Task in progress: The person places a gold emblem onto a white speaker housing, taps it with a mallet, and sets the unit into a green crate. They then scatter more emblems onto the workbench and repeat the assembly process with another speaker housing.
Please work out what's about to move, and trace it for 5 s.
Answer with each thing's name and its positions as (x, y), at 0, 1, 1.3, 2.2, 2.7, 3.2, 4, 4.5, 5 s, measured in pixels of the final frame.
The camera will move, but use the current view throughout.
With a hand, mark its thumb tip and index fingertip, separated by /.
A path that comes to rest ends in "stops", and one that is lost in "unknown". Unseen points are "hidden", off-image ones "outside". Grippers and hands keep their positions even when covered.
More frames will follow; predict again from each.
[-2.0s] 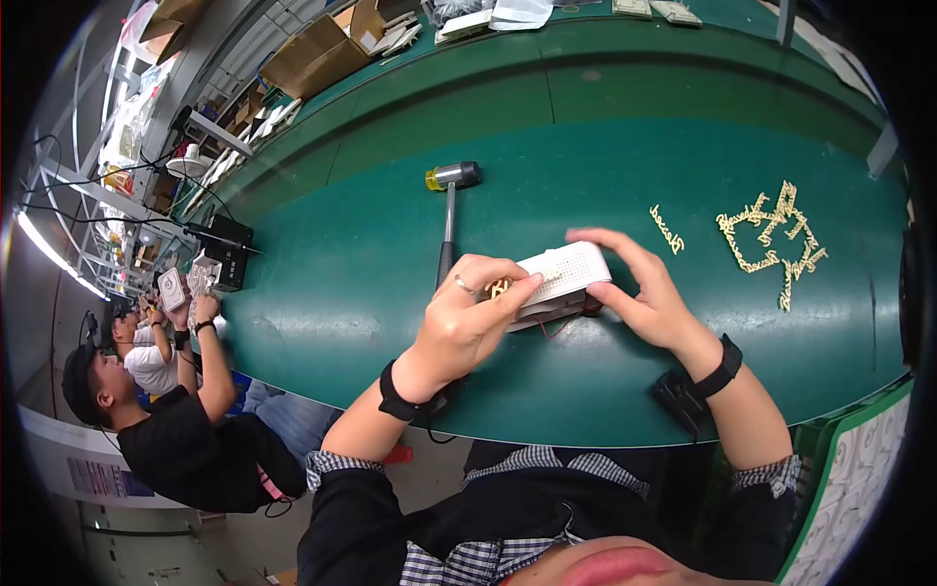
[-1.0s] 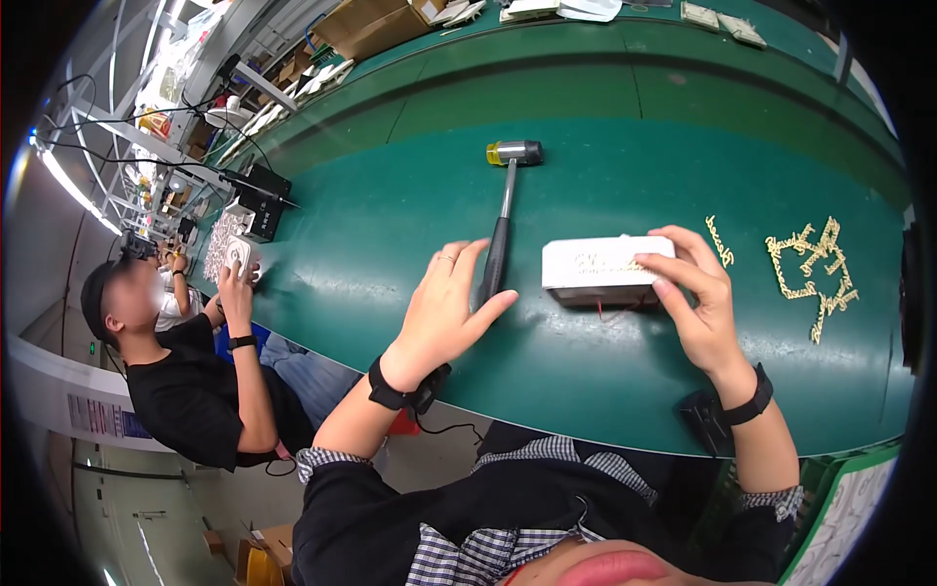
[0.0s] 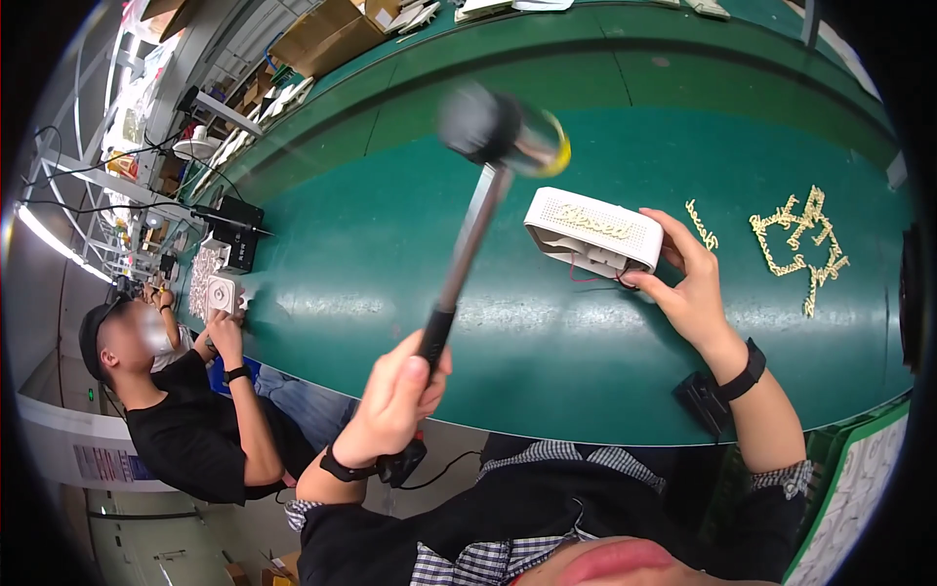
mallet with black and yellow head: (460, 264) (487, 284) (455, 287) (524, 270) (525, 234) stops
white speaker housing: (593, 234) (598, 244) (587, 244) (595, 240) (603, 253) hidden hidden hidden hidden
gold script emblem: (593, 221) (597, 232) (589, 230) (602, 230) (776, 399) hidden hidden hidden hidden
white speaker housing: hidden hidden hidden hidden hidden hidden hidden (242, 295) (370, 229)
left hand: (421, 356)/(444, 376) (443, 381)/(459, 399) (424, 383)/(445, 397) (463, 347)/(474, 367) (495, 255)/(508, 260) (443, 205)/(457, 207) (453, 217)/(468, 224) (484, 230)/(499, 238) (398, 227)/(376, 207)

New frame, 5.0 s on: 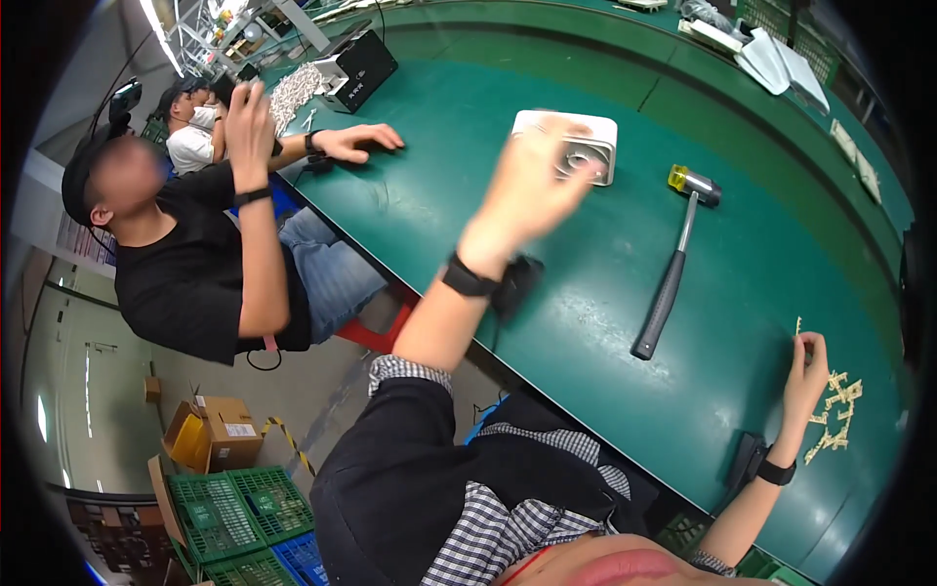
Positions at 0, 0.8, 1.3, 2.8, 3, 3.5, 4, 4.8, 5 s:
mallet with black and yellow head: (681, 249) (681, 249) (681, 249) (681, 249) (681, 249) (681, 249) (681, 249) (681, 249) (641, 222)
white speaker housing: (565, 148) (575, 215) (700, 267) (753, 333) (750, 334) (757, 333) (765, 319) (789, 313) (791, 313)
gold script emblem: (798, 330) (794, 334) (819, 344) (744, 314) (742, 315) (751, 323) (763, 311) (780, 292) (783, 296)
left hand: (597, 166)/(587, 134) (562, 224)/(589, 182) (698, 274)/(701, 211) (729, 315)/(754, 320) (731, 324)/(756, 329) (722, 327)/(758, 321) (670, 330)/(713, 265) (680, 296)/(676, 236) (633, 259)/(630, 222)
right hand: (799, 341)/(799, 341) (803, 341)/(811, 323) (823, 366)/(831, 343) (755, 360)/(776, 323) (753, 362)/(774, 327) (757, 361)/(767, 332) (767, 355)/(770, 328) (779, 339)/(791, 311) (778, 337)/(801, 309)

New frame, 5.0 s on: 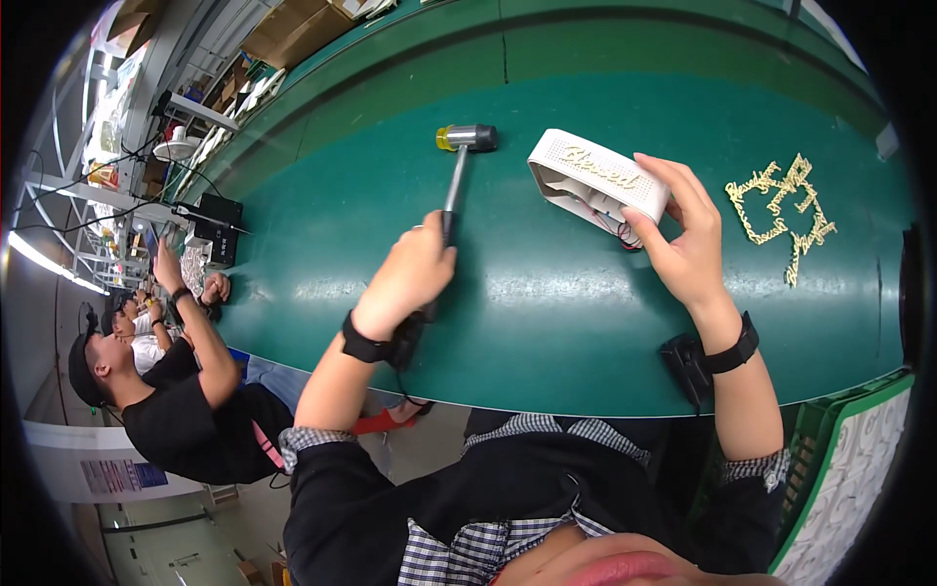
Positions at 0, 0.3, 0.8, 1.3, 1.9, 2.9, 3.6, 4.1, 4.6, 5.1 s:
mallet with black and yellow head: (449, 208) (411, 193) (461, 214) (471, 223) (521, 241) (430, 198) (429, 212) (441, 213) (455, 226) (510, 251)
left hand: (460, 245)/(441, 215) (420, 258)/(439, 232) (449, 275)/(459, 264) (457, 293)/(467, 281) (480, 297)/(486, 293) (416, 240)/(405, 226) (429, 239)/(420, 214) (443, 239)/(431, 214) (437, 260)/(438, 237) (489, 238)/(493, 237)
right hand: (638, 206)/(638, 159) (633, 210)/(643, 158) (627, 214)/(640, 163) (623, 215)/(636, 161) (623, 220)/(638, 165) unknown

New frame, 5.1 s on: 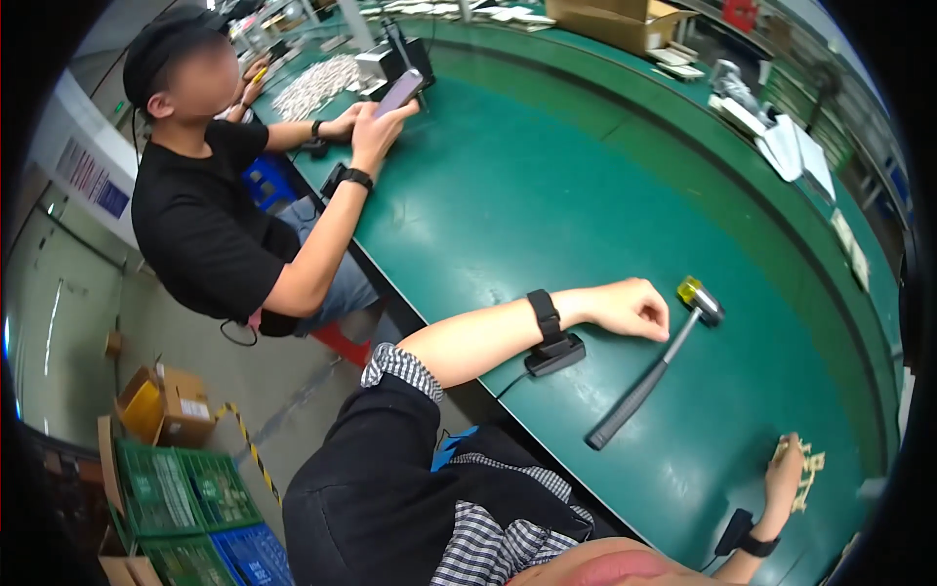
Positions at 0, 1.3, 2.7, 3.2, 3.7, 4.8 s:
right hand: (776, 463)/(788, 437) (791, 438)/(786, 437) (777, 444)/(787, 434) (780, 445)/(787, 435) (782, 444)/(790, 434) (788, 445)/(794, 435)

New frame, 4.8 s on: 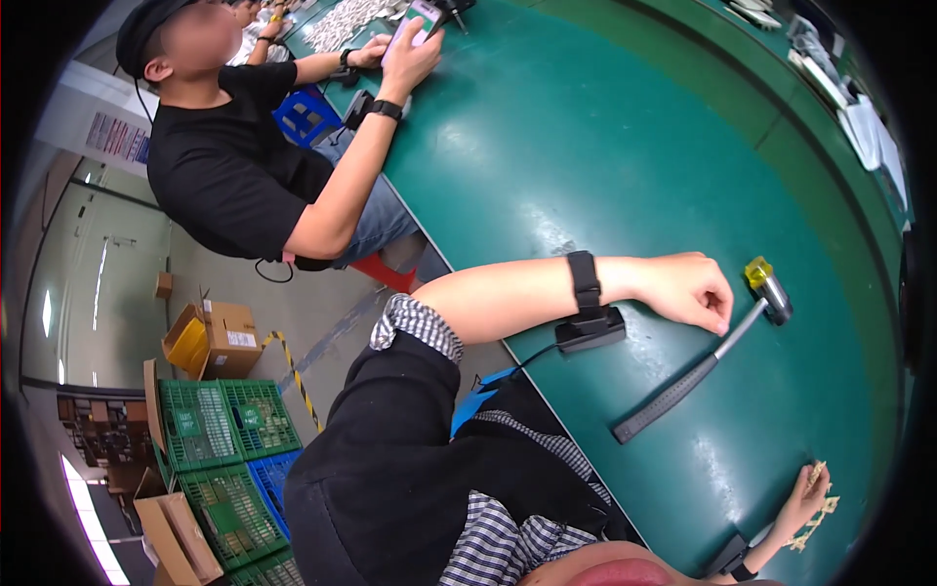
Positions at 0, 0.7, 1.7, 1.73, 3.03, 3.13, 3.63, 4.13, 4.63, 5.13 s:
left hand: (719, 332)/(716, 328) (748, 308)/(743, 316) (751, 291)/(745, 299) (751, 291)/(745, 298) (741, 282)/(737, 292) (734, 283)/(731, 295) (724, 271)/(721, 288) (720, 287)/(717, 300) stops
right hand: (808, 472)/(818, 462) (821, 474)/(825, 475) (819, 469)/(821, 475) (819, 470)/(821, 475) (819, 450)/(820, 457) (816, 442)/(818, 452) (822, 451)/(826, 460) (813, 461)/(811, 475) stops

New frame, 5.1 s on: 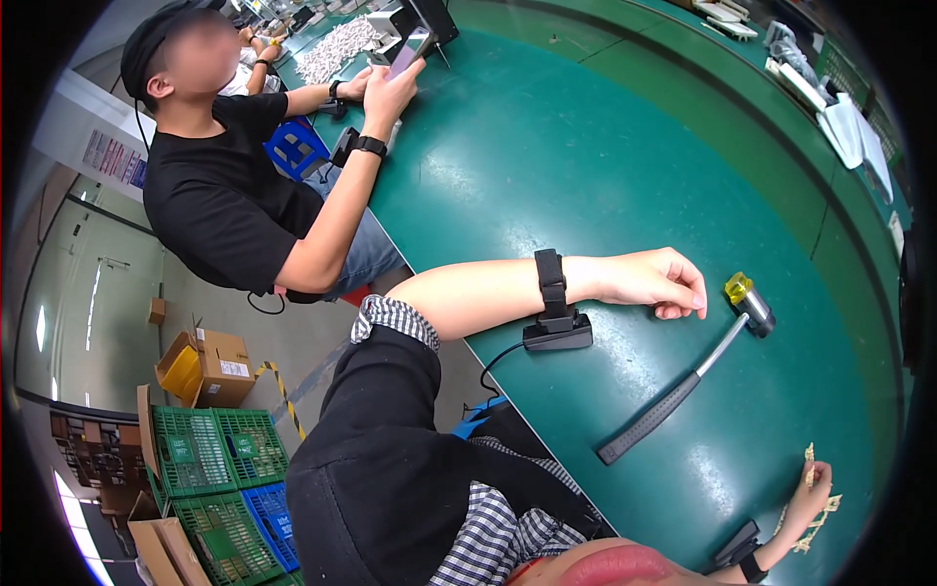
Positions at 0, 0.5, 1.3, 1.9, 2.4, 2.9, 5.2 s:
gold script emblem: (810, 464) (811, 468) (822, 466) (823, 464) (827, 469) (831, 467) (823, 467)
right hand: (812, 461)/(814, 468) (815, 461)/(816, 466) (828, 462)/(826, 465) (827, 464)/(828, 456) (833, 463)/(836, 454) (836, 461)/(841, 449) (829, 461)/(825, 455)

